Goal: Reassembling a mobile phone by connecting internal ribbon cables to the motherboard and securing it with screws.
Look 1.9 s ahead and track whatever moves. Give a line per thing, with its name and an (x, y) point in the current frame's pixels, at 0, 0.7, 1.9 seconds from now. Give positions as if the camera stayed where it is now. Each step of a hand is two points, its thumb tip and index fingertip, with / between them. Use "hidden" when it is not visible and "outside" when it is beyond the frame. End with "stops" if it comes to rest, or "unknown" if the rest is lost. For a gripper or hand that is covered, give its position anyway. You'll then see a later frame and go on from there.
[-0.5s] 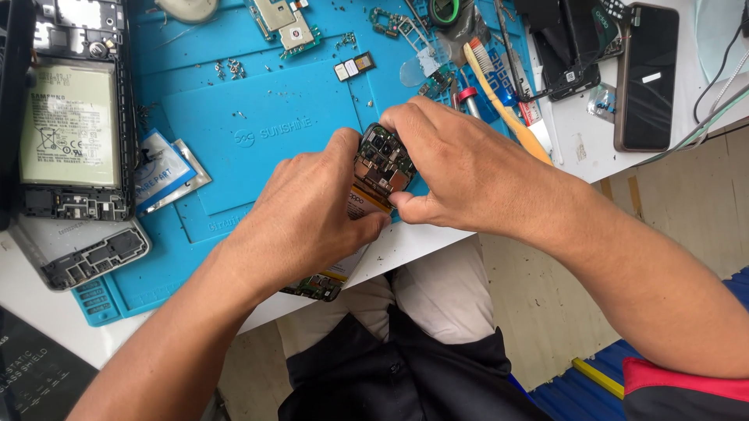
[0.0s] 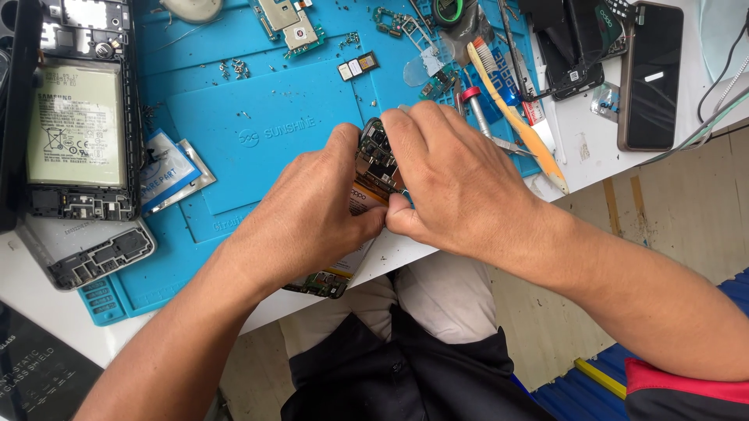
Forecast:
right hand: (401, 197)/(396, 136) (406, 187)/(394, 118) (414, 183)/(420, 154)

